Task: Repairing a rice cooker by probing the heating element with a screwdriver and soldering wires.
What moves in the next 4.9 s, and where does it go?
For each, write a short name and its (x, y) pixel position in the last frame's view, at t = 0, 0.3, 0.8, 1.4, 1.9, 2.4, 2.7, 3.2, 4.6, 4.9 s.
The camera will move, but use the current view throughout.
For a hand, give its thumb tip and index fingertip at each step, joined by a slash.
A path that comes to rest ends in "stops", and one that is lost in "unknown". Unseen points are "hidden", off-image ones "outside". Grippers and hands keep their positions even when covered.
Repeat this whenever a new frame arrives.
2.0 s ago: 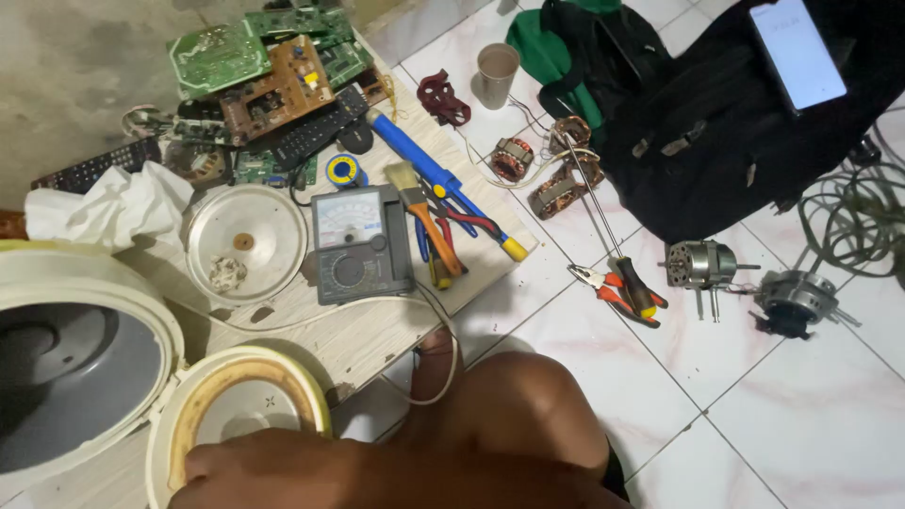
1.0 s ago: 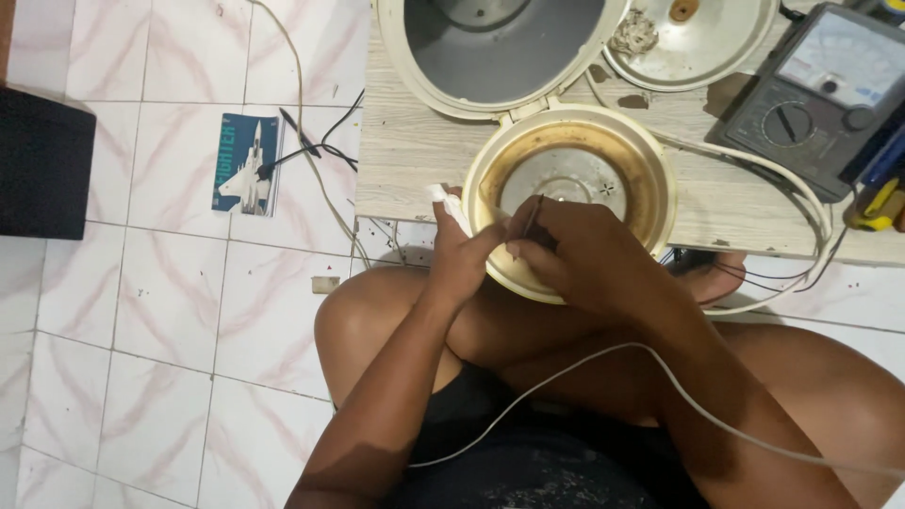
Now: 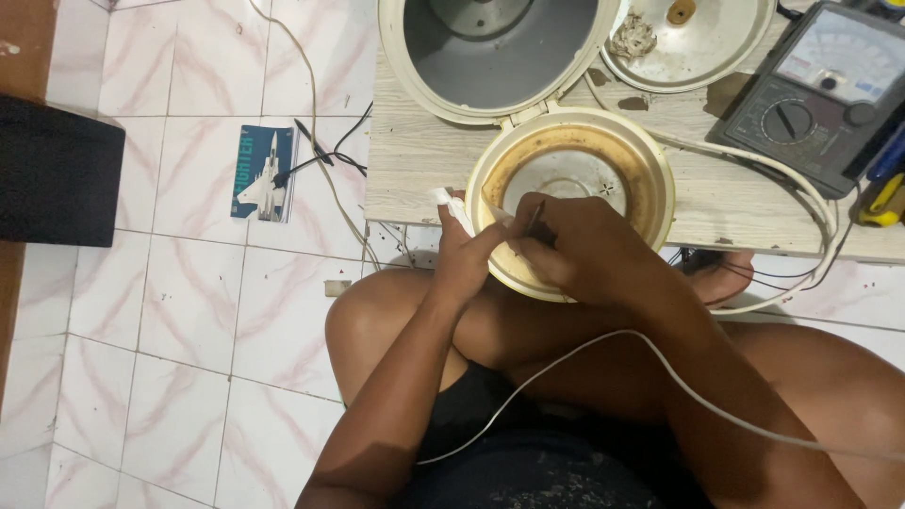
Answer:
right hand: (517, 247)/(515, 236) (513, 247)/(512, 236) (512, 243)/(516, 236) (509, 246)/(516, 240) (512, 250)/(520, 245) (513, 252)/(519, 250) (515, 253)/(521, 250) (523, 254)/(527, 249) stops

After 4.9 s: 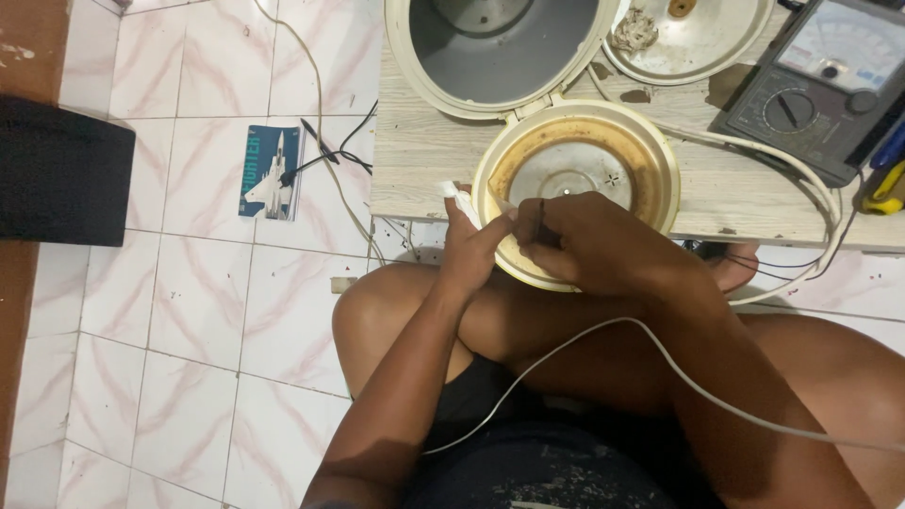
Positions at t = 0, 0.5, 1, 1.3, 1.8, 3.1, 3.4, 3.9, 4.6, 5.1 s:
right hand: (523, 250)/(533, 245) (529, 254)/(533, 251) (527, 257)/(536, 254) (522, 259)/(537, 258) (523, 256)/(538, 254) (517, 249)/(545, 256) (517, 250)/(542, 258) (513, 248)/(536, 257) (522, 250)/(555, 258) (523, 248)/(550, 256)

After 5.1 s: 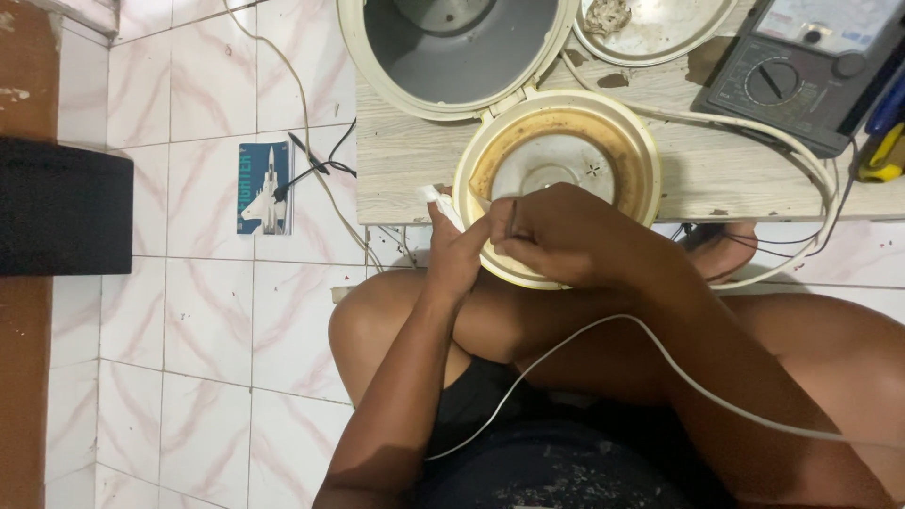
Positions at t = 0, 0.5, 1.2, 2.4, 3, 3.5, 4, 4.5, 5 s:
thin metal screwdriver: (512, 221) (509, 218) (505, 222) (511, 223) (513, 226) (507, 203) (503, 213) (510, 215) (510, 216)
right hand: (499, 249)/(529, 253) (498, 249)/(524, 251) (490, 244)/(531, 255) (502, 259)/(515, 253) (505, 268)/(524, 257) (494, 221)/(508, 235) (488, 234)/(497, 231) (499, 238)/(503, 231) (497, 239)/(499, 232)

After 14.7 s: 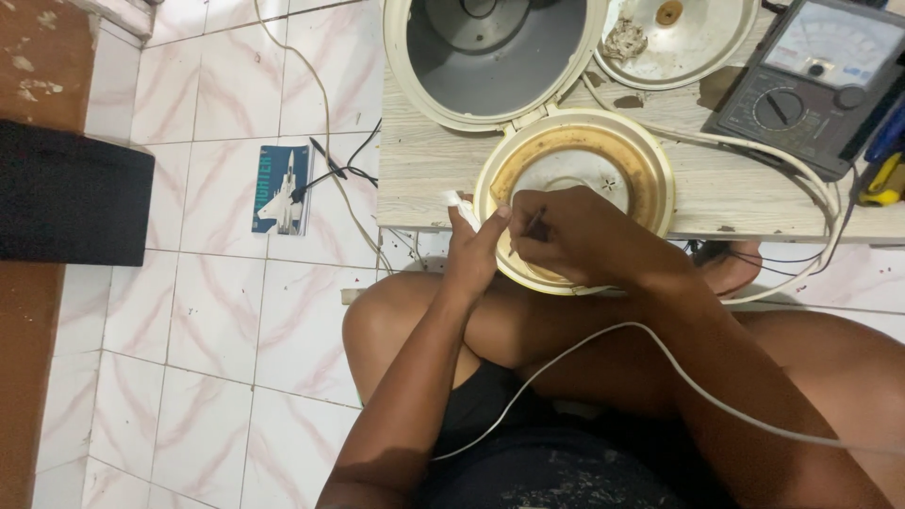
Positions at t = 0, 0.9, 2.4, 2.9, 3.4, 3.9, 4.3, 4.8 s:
thin metal screwdriver: (536, 222) (517, 232) (531, 224) (536, 221) (540, 221) (535, 227) (534, 233) (538, 226)
folded white tissue: (462, 206) (445, 210) (463, 210) stops
left hand: (508, 209)/(467, 194) (475, 229)/(473, 212) (518, 218)/(481, 194) (517, 219)/(477, 199) (521, 216)/(478, 197) (518, 218)/(479, 196) stops

